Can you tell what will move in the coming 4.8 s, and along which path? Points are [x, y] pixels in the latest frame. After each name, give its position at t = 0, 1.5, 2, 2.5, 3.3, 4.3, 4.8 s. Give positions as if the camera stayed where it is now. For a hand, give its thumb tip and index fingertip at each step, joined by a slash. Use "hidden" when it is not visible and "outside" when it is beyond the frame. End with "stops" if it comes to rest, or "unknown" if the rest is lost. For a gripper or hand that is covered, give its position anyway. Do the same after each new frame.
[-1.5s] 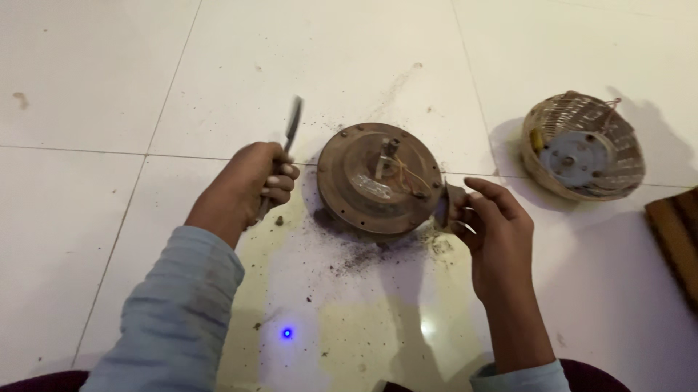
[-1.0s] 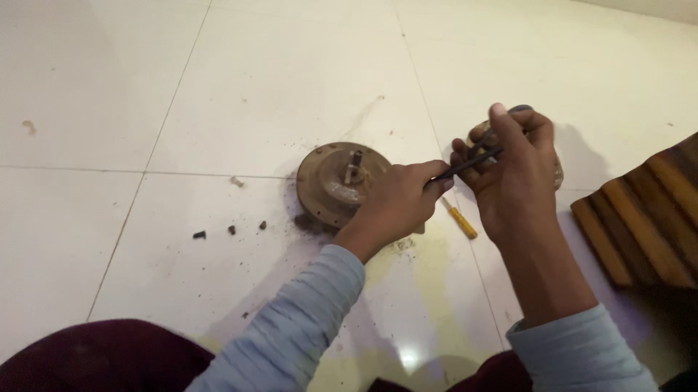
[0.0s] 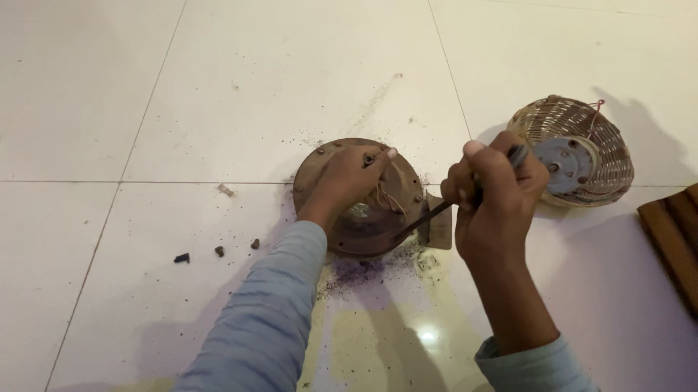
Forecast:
long iron screwdriver with loop handle: [464, 194] [458, 204] [456, 205] [464, 220] [513, 259] [484, 315] [480, 308]
left hand: [392, 152]/[386, 171] [387, 139]/[385, 167] [389, 139]/[387, 169] [386, 142]/[387, 170] stops
right hand: [474, 151]/[498, 182] [521, 150]/[482, 198] [529, 154]/[473, 198] [546, 196]/[495, 233] [614, 260]/[574, 273] [494, 342]/[495, 319] [495, 334]/[496, 316]

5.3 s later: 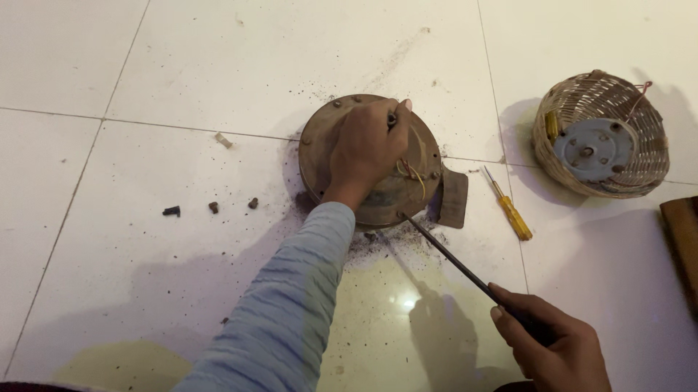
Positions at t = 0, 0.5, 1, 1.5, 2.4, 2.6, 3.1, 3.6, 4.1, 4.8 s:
long iron screwdriver with loop handle: [482, 286] [477, 284] [482, 282] [470, 174] [513, 178] [519, 181] [525, 175] [517, 183] [511, 184] [518, 187]
left hand: [408, 102]/[395, 126] [409, 104]/[397, 127] [410, 103]/[395, 128] [375, 77]/[375, 107] [403, 107]/[388, 126] [404, 105]/[390, 125] [400, 105]/[389, 121] [395, 104]/[384, 126] [386, 107]/[373, 125] [386, 110]/[373, 127]
right hand: [497, 313]/[497, 295] [490, 309]/[491, 294] [493, 306]/[492, 286] [542, 170]/[534, 164] [610, 165]/[588, 179] [627, 162]/[602, 179] [640, 151]/[608, 172] [613, 163]/[590, 181] [605, 168]/[586, 183] [614, 173]/[592, 189]

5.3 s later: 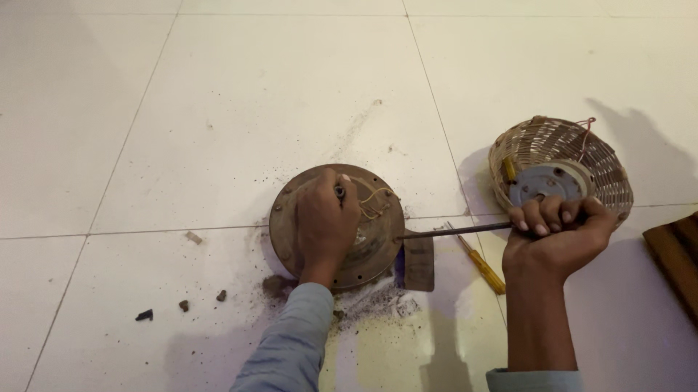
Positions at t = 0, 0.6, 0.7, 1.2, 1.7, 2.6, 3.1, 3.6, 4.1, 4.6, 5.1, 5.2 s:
long iron screwdriver with loop handle: [496, 226] [495, 226] [496, 220] [500, 194] [499, 197] [506, 203] [499, 213] [497, 215] [502, 205] [481, 217] [496, 213] [487, 214]
right hand: [592, 198]/[572, 218] [597, 191]/[573, 212] [597, 186]/[574, 209] [508, 165]/[482, 207] [503, 165]/[481, 208] [510, 176]/[488, 213] [504, 182]/[485, 219] [505, 183]/[484, 221] [492, 184]/[471, 220] [484, 182]/[468, 220] stops

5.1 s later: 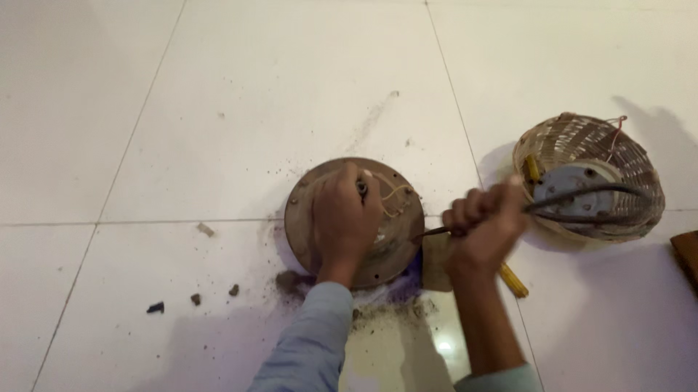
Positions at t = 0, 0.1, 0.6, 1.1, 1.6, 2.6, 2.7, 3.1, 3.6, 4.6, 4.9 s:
long iron screwdriver with loop handle: [523, 210] [514, 211] [518, 212] [533, 212] [527, 216] [531, 207] [533, 207] [521, 209] [538, 210] [520, 214] [522, 215]

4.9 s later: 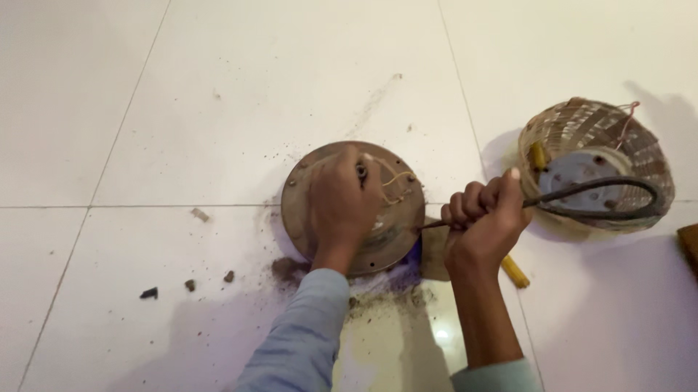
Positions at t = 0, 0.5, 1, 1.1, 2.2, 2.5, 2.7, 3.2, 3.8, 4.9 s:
long iron screwdriver with loop handle: [528, 203] [538, 199] [520, 202] [523, 203] [522, 199] [526, 205] [544, 203] [529, 204] [532, 204] [538, 206]
right hand: [516, 169]/[503, 211] [522, 175]/[495, 214] [508, 166]/[494, 210] [519, 168]/[498, 212] [513, 166]/[499, 209] [519, 172]/[502, 210] [529, 175]/[506, 213] [516, 174]/[497, 215] stops

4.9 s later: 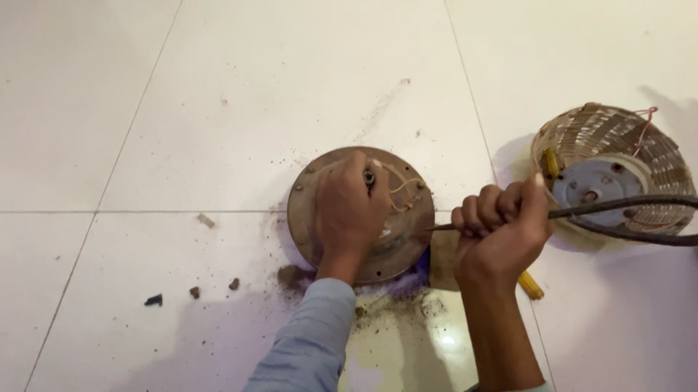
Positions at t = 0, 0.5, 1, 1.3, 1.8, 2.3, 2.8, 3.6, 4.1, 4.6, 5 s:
long iron screwdriver with loop handle: [558, 213] [489, 226] [448, 263] stops
small yellow screwdriver: [528, 283] [508, 255] [497, 240] [514, 253] [501, 255] [486, 258] [467, 261] [464, 244] [463, 242] [467, 251] [455, 254]
left hand: [376, 163]/[367, 182] [383, 158]/[369, 180] [391, 158]/[374, 179] [393, 159]/[375, 177] [383, 178]/[376, 185] [385, 168]/[374, 182] [380, 154]/[364, 155] [380, 161]/[378, 159] [375, 164]/[376, 160] stops
right hand: [530, 183]/[510, 224] [484, 225]/[483, 240] [492, 242]/[505, 225] [504, 262]/[515, 258] unknown

